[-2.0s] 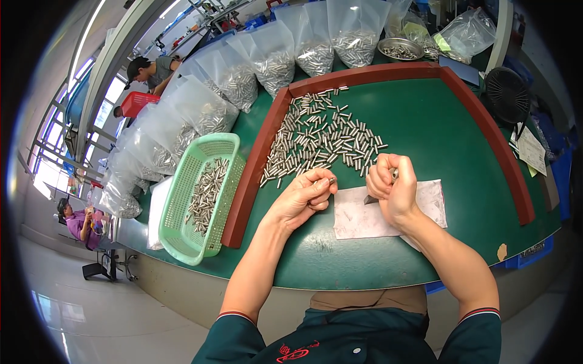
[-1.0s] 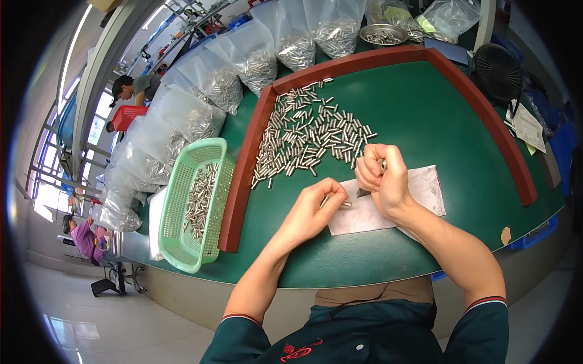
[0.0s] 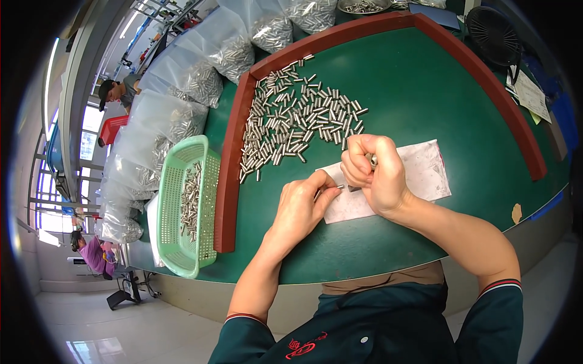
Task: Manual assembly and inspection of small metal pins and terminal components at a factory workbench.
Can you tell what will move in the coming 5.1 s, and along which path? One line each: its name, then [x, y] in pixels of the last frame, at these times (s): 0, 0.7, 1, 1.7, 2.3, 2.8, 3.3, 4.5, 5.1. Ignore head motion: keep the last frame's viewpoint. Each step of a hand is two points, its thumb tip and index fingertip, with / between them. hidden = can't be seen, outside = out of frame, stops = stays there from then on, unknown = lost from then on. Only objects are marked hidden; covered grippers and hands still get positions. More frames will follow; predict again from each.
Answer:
small silver metal pin: [340, 187] [340, 186] [341, 186] [314, 166] [305, 162] hidden hidden hidden hidden
small silver metal pin: hidden hidden hidden hidden hidden [297, 158] [295, 157] [301, 165] [339, 184]
left hand: [335, 191]/[327, 189] [334, 190]/[328, 191] [335, 190]/[327, 191] [303, 167]/[309, 174] [297, 159]/[311, 161] [154, 191]/[150, 189] [304, 160]/[289, 163] [297, 157]/[308, 161] [334, 188]/[332, 182]

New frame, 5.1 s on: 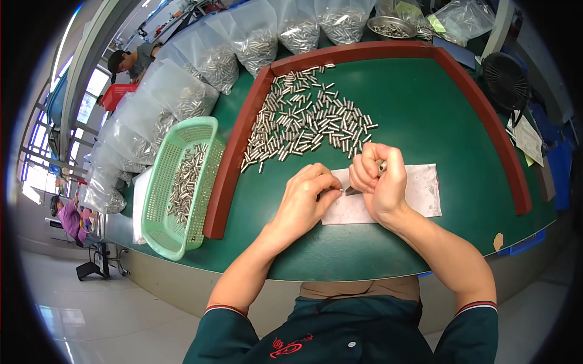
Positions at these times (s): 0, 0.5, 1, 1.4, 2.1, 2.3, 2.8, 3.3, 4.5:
small silver metal pin: [342, 190] [340, 189] [341, 190] [340, 190] [324, 170] [323, 168] hidden hidden hidden
small silver metal pin: hidden hidden hidden hidden hidden hidden hidden [316, 165] [342, 189]
left hand: [334, 193]/[334, 188] [335, 192]/[333, 188] [335, 192]/[333, 188] [334, 192]/[333, 186] [317, 166]/[324, 161] [315, 165]/[325, 160] [285, 144]/[286, 153] [308, 169]/[303, 168] [334, 192]/[331, 189]

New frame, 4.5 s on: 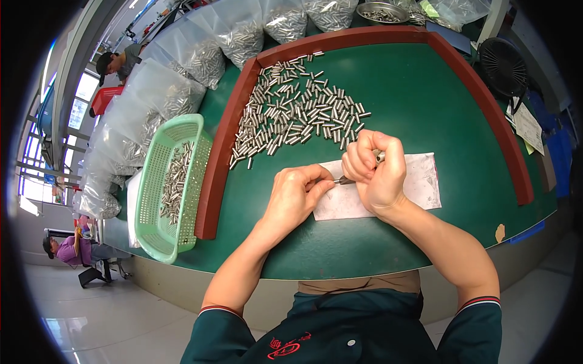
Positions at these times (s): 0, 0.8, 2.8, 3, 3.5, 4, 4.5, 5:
small silver metal pin: hidden hidden hidden hidden [314, 148] [321, 155] [334, 180] [334, 182]
left hand: [327, 185]/[324, 181] [327, 184]/[323, 182] [297, 144]/[293, 143] [306, 146]/[303, 143] [309, 151]/[312, 146] [312, 156]/[317, 152] [325, 180]/[318, 177] [325, 185]/[319, 186]

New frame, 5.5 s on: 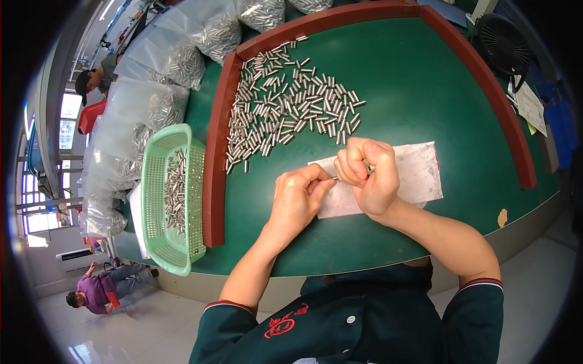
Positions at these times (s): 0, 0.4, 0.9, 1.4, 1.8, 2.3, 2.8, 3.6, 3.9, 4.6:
small silver metal pin: [334, 178] [335, 176] [310, 163] hidden hidden hidden hidden hidden hidden hidden
small silver metal pin: hidden hidden hidden hidden [322, 173] [331, 182] [332, 182] [331, 181] [305, 165] [296, 160]
left hand: [328, 183]/[320, 184] [327, 181]/[320, 181] [300, 155]/[310, 163] [293, 144]/[286, 141] [314, 168]/[316, 169] [322, 188]/[319, 183] [322, 187]/[320, 184] [324, 183]/[319, 183] [297, 163]/[304, 162] [289, 159]/[305, 153]
right hand: [363, 143]/[364, 175] [360, 142]/[365, 171] [364, 135]/[369, 163] [368, 135]/[371, 162] [367, 129]/[372, 159] [367, 134]/[371, 164] [369, 137]/[370, 169] [353, 149]/[356, 180] [357, 144]/[364, 173] [365, 136]/[367, 168]

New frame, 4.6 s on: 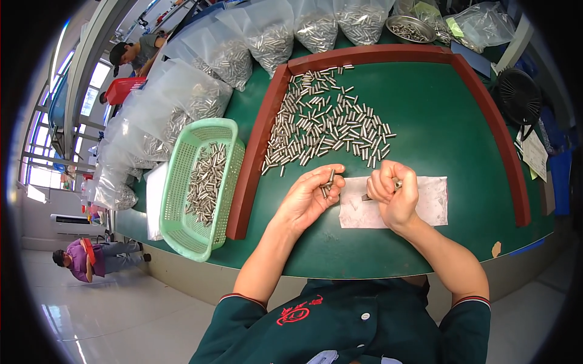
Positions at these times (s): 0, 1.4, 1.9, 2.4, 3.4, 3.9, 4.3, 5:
small silver metal pin: hidden [357, 196] [358, 196] [354, 184] hidden hidden hidden hidden
left hand: [326, 172]/[340, 169] [349, 199]/[347, 197] [349, 199]/[346, 198] [346, 189]/[343, 188] [303, 163]/[299, 161] [342, 190]/[344, 185] [351, 204]/[349, 197] [350, 202]/[346, 199]

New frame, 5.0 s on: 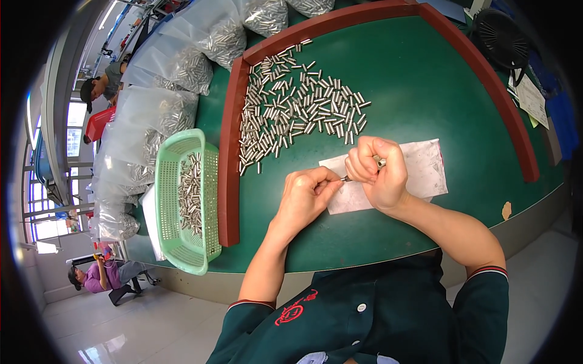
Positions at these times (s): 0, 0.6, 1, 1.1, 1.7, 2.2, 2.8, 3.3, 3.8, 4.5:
small silver metal pin: [343, 178] [314, 164] [296, 164] hidden hidden hidden hidden hidden hidden hidden
small silver metal pin: hidden hidden hidden hidden [300, 140] [314, 155] [340, 183] [342, 185] [342, 184] [305, 167]
left hand: [334, 184]/[330, 183] [306, 162]/[314, 163] [284, 148]/[296, 158] [274, 143]/[281, 159] [295, 145]/[296, 149] [305, 156]/[314, 154] [339, 187]/[334, 183] [336, 191]/[329, 191] [337, 189]/[330, 190] [294, 154]/[310, 157]

